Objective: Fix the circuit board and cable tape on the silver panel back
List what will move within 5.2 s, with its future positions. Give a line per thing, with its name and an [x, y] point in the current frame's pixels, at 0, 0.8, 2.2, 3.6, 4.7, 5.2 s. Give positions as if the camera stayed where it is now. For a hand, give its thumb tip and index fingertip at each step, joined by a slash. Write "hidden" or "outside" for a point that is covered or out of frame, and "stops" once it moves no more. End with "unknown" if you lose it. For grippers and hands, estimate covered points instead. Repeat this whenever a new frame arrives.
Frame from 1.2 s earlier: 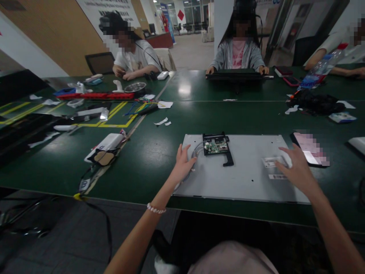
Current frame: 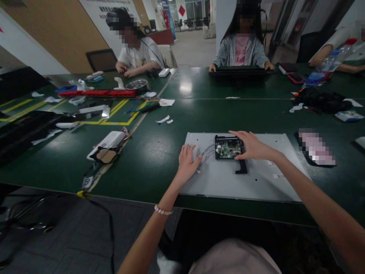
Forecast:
green circuit board in black bracket: [229, 148] [239, 161] stops
long white tape strip: [163, 119] [163, 119] hidden [208, 145] stops
short white tape piece: [170, 121] [170, 121] hidden hidden [229, 138] [240, 144]
left hand: [200, 156]/[195, 147] [199, 159]/[195, 148] [165, 122]/[166, 122] [204, 147]/[205, 146] [209, 158]/[209, 149] [231, 171]/[235, 157]
right hand: [235, 157]/[229, 132] [251, 169]/[249, 145] [250, 167]/[249, 148] [249, 161]/[244, 148] [233, 140]/[229, 140] [246, 147]/[241, 148]

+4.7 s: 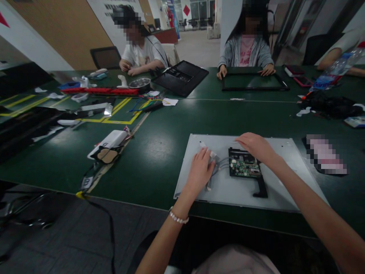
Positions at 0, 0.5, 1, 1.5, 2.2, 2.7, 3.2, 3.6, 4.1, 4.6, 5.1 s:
long white tape strip: [212, 155] [212, 155] [212, 155] [212, 155] [210, 150] [209, 150] [220, 169] [220, 167] [219, 165] [217, 160] [216, 159]
short white tape piece: [236, 141] [246, 148] [247, 147] stops
left hand: [214, 162]/[214, 152] [237, 176]/[242, 162] [236, 173]/[242, 160] [236, 174]/[242, 160] [203, 147]/[200, 137] [200, 144]/[202, 146] [212, 161]/[214, 164] [212, 162]/[215, 161] [209, 160]/[212, 151] [215, 172]/[222, 167] [215, 171]/[219, 161]
right hand: [239, 143]/[235, 143] [252, 151]/[246, 151] [251, 151]/[245, 150] [250, 150]/[245, 149] [256, 150]/[249, 147] [256, 150]/[249, 146] [239, 166]/[229, 161] [228, 180]/[219, 178] [225, 177]/[220, 177] [225, 177]/[219, 177] [224, 183]/[219, 182]

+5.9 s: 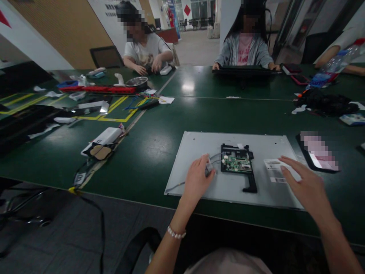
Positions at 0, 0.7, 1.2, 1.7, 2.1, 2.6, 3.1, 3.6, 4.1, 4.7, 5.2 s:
silver metal display panel: [238, 166] [241, 168] [232, 165] [205, 161] [192, 157] [178, 156] [174, 157] stops
green circuit board in black bracket: [236, 161] [236, 161] [236, 161] [236, 161] [236, 161] [236, 161] [167, 149] [166, 143] [162, 137] stops
long white tape strip: [172, 151] [130, 146] [130, 146] [130, 146] [130, 146] [130, 146] [130, 146] [130, 146] [130, 146] [130, 146] [127, 139]
left hand: [212, 171]/[211, 159] [194, 165]/[192, 156] [184, 163]/[178, 151] [228, 179]/[224, 159] [232, 183]/[231, 167] [211, 178]/[211, 164] [184, 160]/[184, 148] [176, 148]/[173, 140] [171, 139]/[168, 133] [169, 136]/[166, 131] [139, 145]/[138, 138]
right hand: [282, 170]/[277, 161] [303, 182]/[301, 171] [295, 181]/[292, 171] [253, 196]/[247, 175] [236, 195]/[229, 173] [217, 194]/[210, 169] [208, 194]/[203, 170] stops

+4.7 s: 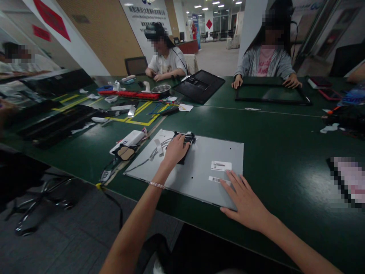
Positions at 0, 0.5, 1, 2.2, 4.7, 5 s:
silver metal display panel: [192, 163] [192, 163] [192, 163] [192, 163] [195, 170] [200, 173]
long white tape strip: [159, 147] [158, 146] [158, 144] hidden [179, 127] [179, 127]
left hand: [188, 143]/[186, 137] [160, 148]/[160, 142] [160, 149]/[160, 140] [182, 125]/[184, 126] [145, 146]/[148, 143] unknown
right hand: [223, 208]/[220, 182] [223, 208]/[220, 182] [223, 208]/[220, 182] [223, 208]/[220, 181] [257, 178]/[256, 163] [276, 183]/[265, 167]

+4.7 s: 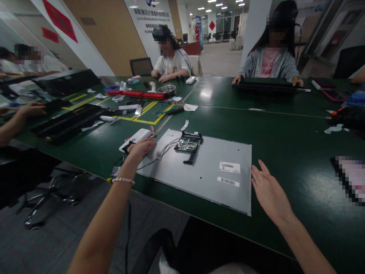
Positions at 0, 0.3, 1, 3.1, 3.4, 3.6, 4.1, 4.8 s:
silver metal display panel: [201, 167] [206, 170] [204, 168] [222, 177] [236, 180] [247, 183] [268, 185] [270, 183]
green circuit board in black bracket: [188, 144] [188, 144] [188, 144] [188, 144] [188, 144] [188, 144] [188, 144] [251, 157]
right hand: [262, 174]/[260, 160] [281, 178]/[270, 164] [258, 181]/[263, 164] [293, 207]/[287, 179] [323, 205]/[317, 183] [341, 204]/[335, 187] [362, 203]/[362, 189] [319, 203]/[325, 185]

